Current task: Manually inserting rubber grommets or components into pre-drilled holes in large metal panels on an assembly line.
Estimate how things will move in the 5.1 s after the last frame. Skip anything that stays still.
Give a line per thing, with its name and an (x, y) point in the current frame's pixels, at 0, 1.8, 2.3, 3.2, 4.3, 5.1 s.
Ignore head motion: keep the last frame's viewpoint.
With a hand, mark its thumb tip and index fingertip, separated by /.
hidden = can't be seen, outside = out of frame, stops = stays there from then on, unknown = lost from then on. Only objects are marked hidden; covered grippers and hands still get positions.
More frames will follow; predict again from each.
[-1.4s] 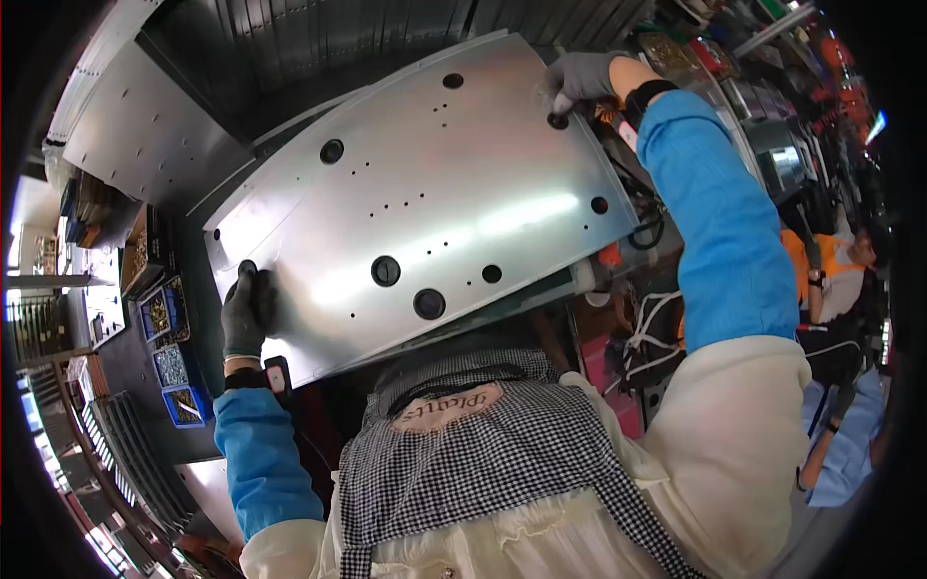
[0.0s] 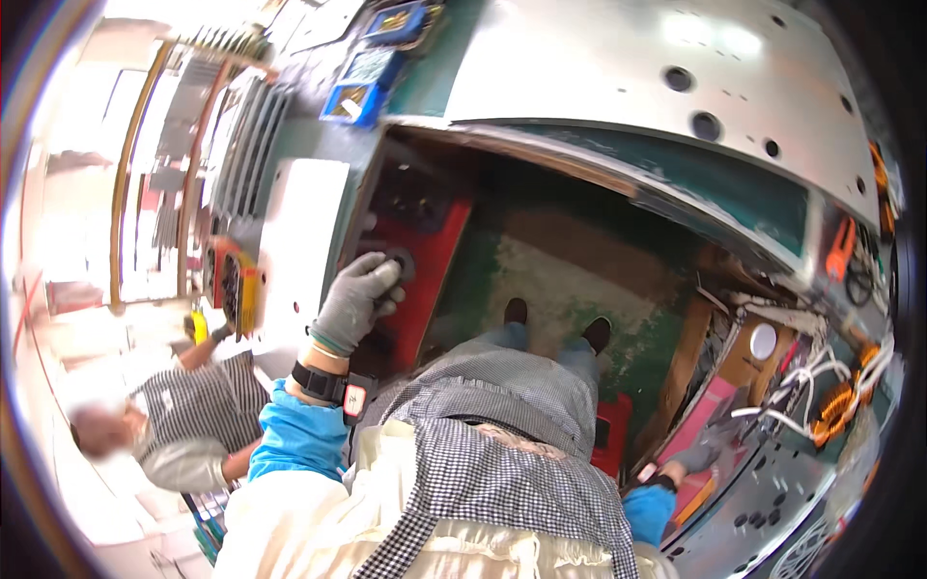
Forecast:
blue plastic bin with scissors: hidden hidden hidden (424, 286) (250, 335) hidden
handful of black rubber grommets: (394, 269) hidden (306, 345) (329, 354) (335, 340) (523, 77)
left hand: (394, 265)/(400, 267) (293, 351)/(292, 356) (302, 345)/(302, 342) (331, 357)/(331, 348) (335, 336)/(347, 329) (511, 62)/(535, 86)
right hand: (701, 434)/(707, 437) (470, 128)/(475, 124) (487, 132)/(490, 128) (539, 356)/(537, 349) (375, 334)/(343, 312) (529, 110)/(533, 66)

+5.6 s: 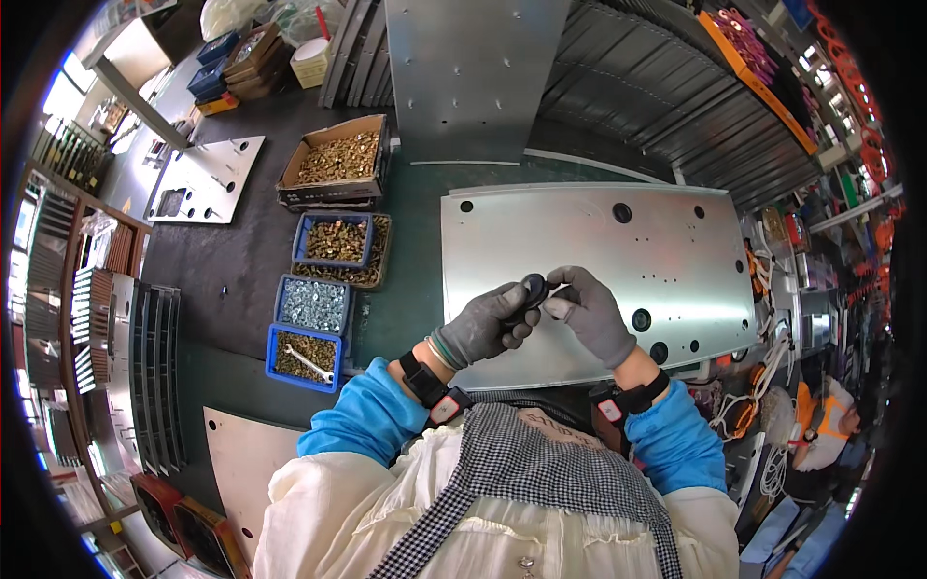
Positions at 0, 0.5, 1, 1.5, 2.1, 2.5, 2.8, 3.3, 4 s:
metal panel with black grommets: (608, 268) (608, 268) (597, 284) (610, 280) (614, 262) (593, 264) (597, 272) stops
handful of black rubber grommets: (532, 291) (500, 276) (478, 281) (472, 285) (468, 280) (447, 281) stops
left hand: (514, 285)/(533, 299) (521, 314)/(515, 286) (471, 275)/(478, 283) (461, 265)/(473, 275) (466, 252)/(479, 269) (438, 259)/(445, 260) (441, 261)/(451, 262) stops
right hand: (550, 306)/(549, 282) (501, 312)/(502, 295) (691, 320)/(695, 312) (684, 343)/(684, 349) (661, 344)/(669, 328) (665, 357)/(665, 339) (679, 339)/(682, 329) (678, 346)/(679, 341) (678, 343)/(684, 342)

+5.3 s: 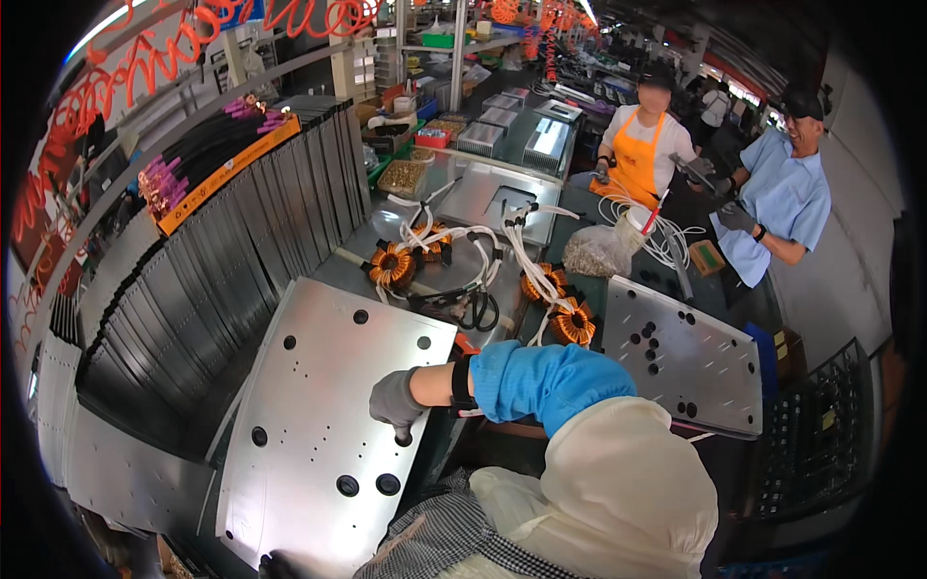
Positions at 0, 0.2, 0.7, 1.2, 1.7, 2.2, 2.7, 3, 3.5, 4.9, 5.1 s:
metal panel with black grommets: (319, 441) (320, 437) (321, 420) (321, 420) (321, 420) (321, 420) (322, 438) stops
handful of black rubber grommets: hidden hidden hidden (347, 444) (350, 446) (316, 489) (291, 548) (291, 548) (290, 545) (291, 565) (292, 555)
large black rubber grommet: hidden hidden hidden hidden (349, 425) (348, 425) (348, 425) (348, 425) (348, 425) (311, 519) (309, 521)
left hand: (263, 562)/(274, 564) (257, 560)/(267, 558) (335, 429)/(346, 419) (311, 419)/(351, 421) (333, 431)/(356, 437) (296, 471)/(316, 480) (261, 537)/(284, 540) (258, 538)/(283, 540) (263, 538)/(280, 538) (284, 571)/(288, 556) (273, 557)/(286, 547)
right hand: (409, 436)/(397, 421) (398, 439)/(387, 424) (339, 456)/(337, 437) (350, 434)/(351, 425) (415, 337)/(417, 332) (432, 336)/(433, 330) (430, 338)/(428, 332) (434, 348)/(422, 334) (428, 332)/(421, 317) (304, 517)/(301, 509) (315, 517)/(305, 505)

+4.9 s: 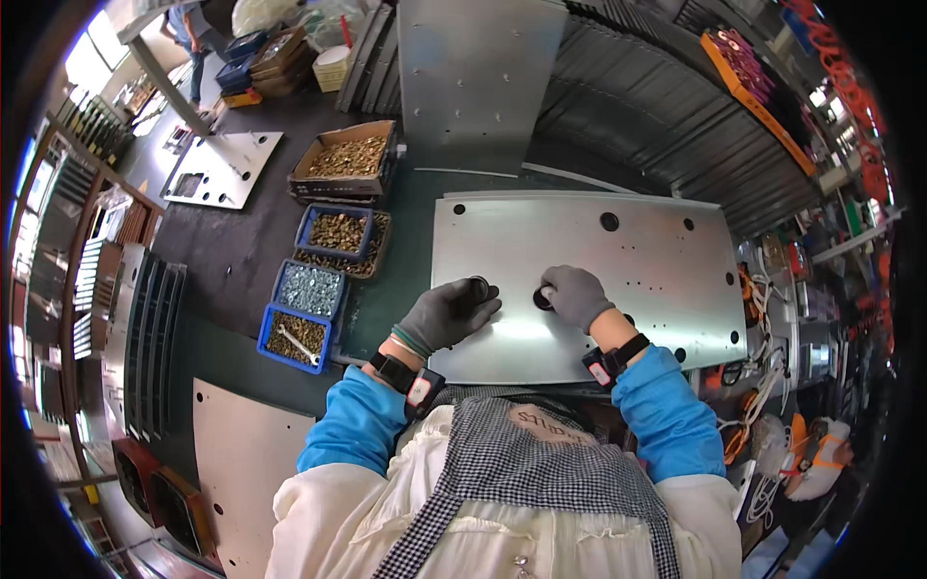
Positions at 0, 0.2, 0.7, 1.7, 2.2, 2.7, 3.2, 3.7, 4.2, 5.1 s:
handful of black rubber grommets: (475, 291) (498, 292) (520, 312) (450, 313) (448, 314) (432, 320) (430, 320) (424, 317) (430, 314) (514, 294)
large black rubber grommet: (545, 298) (546, 299) hidden hidden hidden hidden hidden hidden (529, 304) (511, 289)
small black rubber grommet: hidden hidden hidden (466, 209) (463, 214) (451, 215) (441, 217) (449, 213) (460, 209) (460, 209)
left hand: (464, 286)/(484, 285) (481, 270)/(506, 283) (528, 333)/(532, 314) (449, 301)/(456, 305) (446, 301)/(454, 307) (434, 298)/(439, 309) (429, 297)/(436, 309) (424, 295)/(431, 307) (427, 296)/(435, 306) (526, 295)/(515, 297)
right hand: (545, 291)/(546, 285) (558, 304)/(561, 289) (520, 327)/(520, 313) (467, 206)/(476, 207) (465, 209)/(471, 208) (449, 217)/(455, 212) (439, 223)/(442, 203) (423, 214)/(429, 200) (650, 327)/(655, 319) (745, 369)/(745, 364)

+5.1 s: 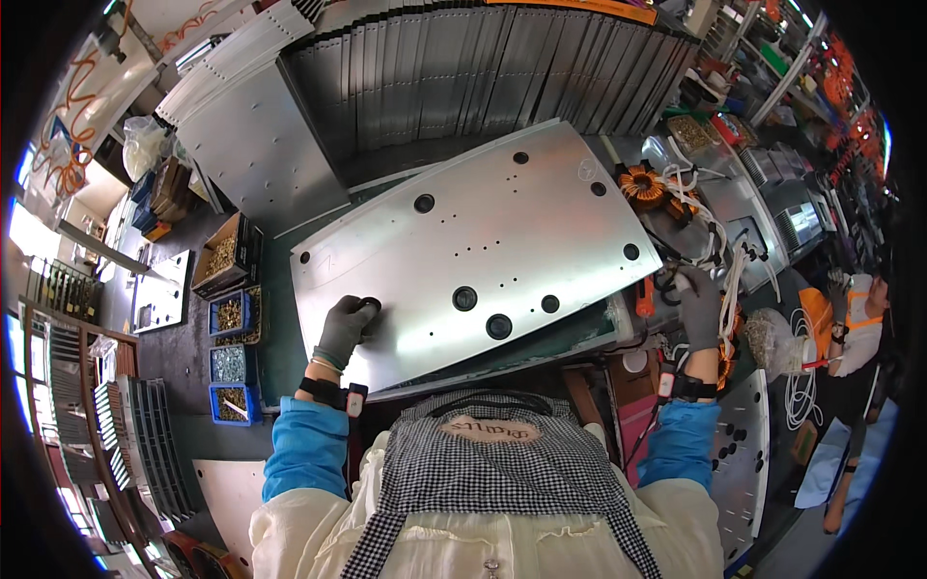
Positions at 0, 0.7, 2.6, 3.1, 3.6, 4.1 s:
handful of black rubber grommets: (366, 310) (477, 319) hidden hidden (359, 553) outside
left hand: (376, 306)/(373, 311) (472, 329)/(490, 312) (496, 471)/(484, 456) (449, 497)/(446, 487) (354, 555)/(343, 539) outside
right hand: (679, 279)/(678, 273) (644, 371)/(645, 365) (743, 311)/(747, 307) (796, 342)/(797, 339) (570, 447)/(569, 441) (381, 508)/(372, 506)

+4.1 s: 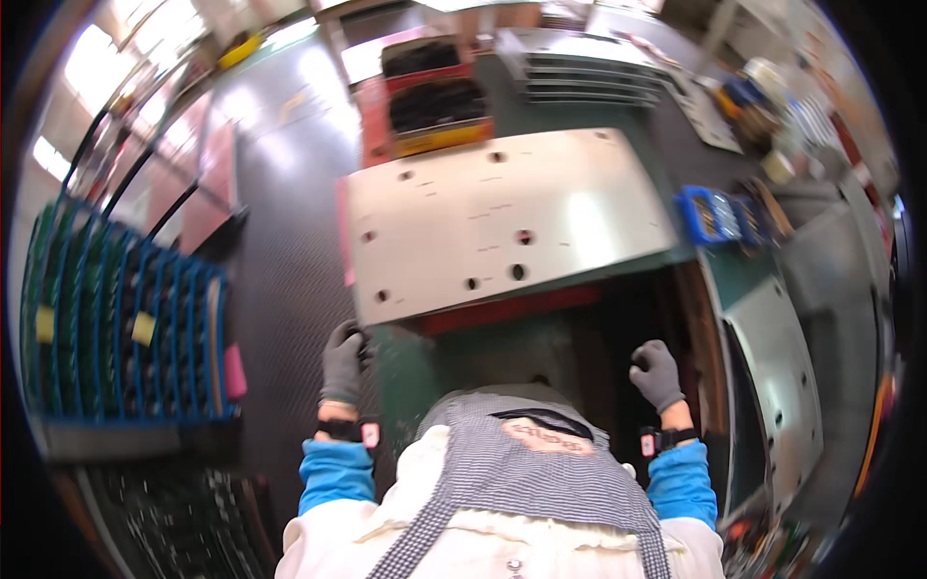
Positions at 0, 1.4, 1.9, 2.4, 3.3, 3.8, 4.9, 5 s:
metal panel with empty holes: (507, 217) (492, 216) (493, 191) (492, 171) (445, 106) (438, 110) stops
left hand: (357, 337)/(359, 322) (357, 334)/(362, 343) (338, 319)/(349, 334) (307, 270)/(326, 293) (325, 162)/(326, 165) (331, 162)/(325, 163) (333, 172)/(327, 177) (334, 179)/(331, 181)
right hand: (636, 368)/(638, 360) (598, 289)/(586, 272) (636, 267)/(633, 255) (647, 160)/(645, 137) (533, 16)/(532, 18) (525, 14)/(521, 16) (538, 14)/(533, 15) (548, 19)/(547, 20)

